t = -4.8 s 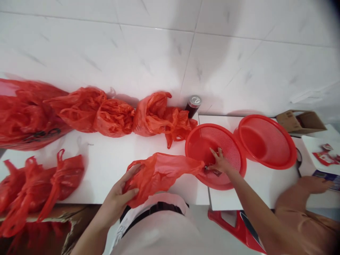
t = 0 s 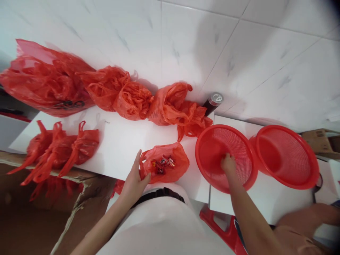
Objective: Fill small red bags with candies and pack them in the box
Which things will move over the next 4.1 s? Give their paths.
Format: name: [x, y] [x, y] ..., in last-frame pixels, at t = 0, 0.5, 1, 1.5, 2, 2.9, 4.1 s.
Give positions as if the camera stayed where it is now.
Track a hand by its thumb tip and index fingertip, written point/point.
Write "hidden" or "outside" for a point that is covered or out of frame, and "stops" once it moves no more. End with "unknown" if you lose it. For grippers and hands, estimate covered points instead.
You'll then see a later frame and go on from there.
small red plastic bag: [165, 163] [163, 164] [158, 166] [159, 175] [149, 190] [154, 181] [149, 184]
small wrapped candy: [226, 156] [166, 159] hidden hidden hidden hidden hidden
left hand: [150, 173]/[139, 151] [147, 169]/[145, 168] [133, 171]/[133, 172] [128, 182]/[133, 181] unknown
right hand: [220, 155]/[222, 153] [172, 160]/[168, 156] unknown

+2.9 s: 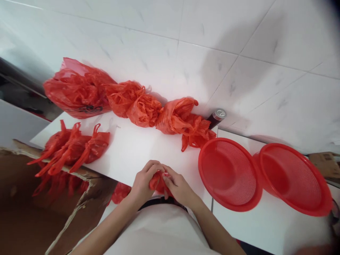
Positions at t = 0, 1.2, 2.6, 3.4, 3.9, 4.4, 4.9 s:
small red plastic bag: [160, 183] [153, 187] [160, 177] [136, 175] [121, 166] [50, 137] [45, 135]
left hand: [157, 176]/[164, 173] [147, 179]/[153, 173] [126, 184]/[130, 188] [131, 174]/[137, 165] [111, 162]/[120, 161] [41, 138]/[44, 137] [41, 139]/[38, 134]
right hand: [165, 175]/[158, 171] [169, 185]/[173, 188] [175, 174]/[181, 174] [137, 172]/[141, 170] [132, 159]/[138, 159] [135, 165]/[140, 163] [135, 171]/[140, 172]

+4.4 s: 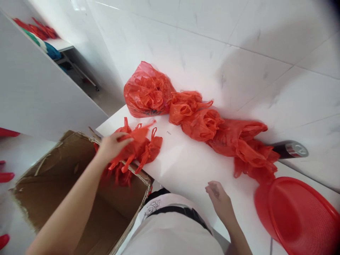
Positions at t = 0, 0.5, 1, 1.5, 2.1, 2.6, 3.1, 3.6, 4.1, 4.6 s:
small red plastic bag: [134, 138] [116, 129] [120, 128] stops
small red plastic bag: [256, 159] [256, 159] [256, 159] [256, 159] [263, 160] [274, 214] [254, 204] [240, 195] [236, 196] [243, 203]
left hand: [133, 141]/[130, 138] [116, 133]/[112, 128] [197, 173]/[200, 162] [203, 174]/[200, 166] [249, 203]/[245, 196] [285, 216]/[271, 199] [247, 187]/[237, 185] [241, 187]/[230, 184] [220, 183]/[222, 174] [233, 192]/[232, 185]
right hand: [208, 188]/[209, 185] [204, 193]/[204, 193] [225, 189]/[223, 187] [272, 160]/[271, 155] [285, 160]/[282, 157] outside/[333, 195] [318, 214]/[309, 204] [281, 216]/[267, 196] [279, 219]/[271, 201] [287, 226]/[273, 204]

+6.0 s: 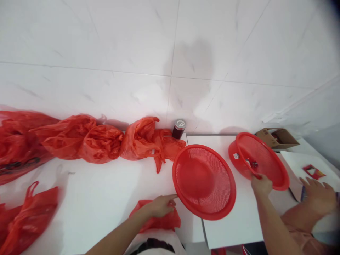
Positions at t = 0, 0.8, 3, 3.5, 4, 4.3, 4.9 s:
small red plastic bag: [157, 216] [125, 212] [147, 204] [146, 200] [143, 198] [143, 202] [141, 202]
red plastic mesh basket: [204, 181] [226, 171] stops
red plastic mesh basket: [260, 161] [182, 212] [205, 189] stops
bunch of wrapped candies: hidden [186, 201] [186, 201] [177, 193] [136, 211] [115, 229] [115, 229]
bunch of wrapped candies: hidden [193, 216] [193, 216] [193, 216] [193, 216] [193, 216] [200, 191]
left hand: [171, 210]/[179, 197] [111, 199]/[115, 199] [117, 219]/[121, 194] [121, 222]/[123, 194] [121, 221]/[122, 193] [118, 224]/[121, 196] [119, 224]/[108, 214]
right hand: [250, 170]/[252, 173] outside unknown

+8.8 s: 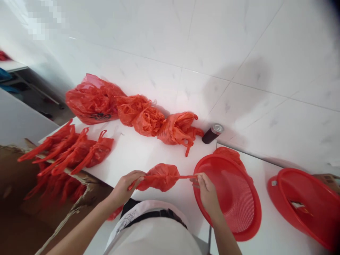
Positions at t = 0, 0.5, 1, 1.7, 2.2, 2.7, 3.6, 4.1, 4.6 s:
small red plastic bag: [161, 177] [158, 202] [160, 203] [161, 201] [161, 197] [158, 196] [32, 196] [79, 196] [63, 187]
left hand: [143, 177]/[148, 178] [151, 181]/[152, 190] [152, 188]/[151, 198] [148, 191]/[148, 199] [145, 187]/[144, 199] [151, 199]/[155, 187] [23, 203]/[28, 206] [77, 189]/[79, 189] [75, 183]/[74, 182]
right hand: [200, 174]/[195, 179] [170, 185]/[171, 193] [176, 185]/[174, 190] [179, 184]/[177, 191] [186, 183]/[183, 192] [164, 179]/[165, 190] [127, 168]/[131, 178] [85, 188]/[87, 184] [88, 196]/[82, 186]

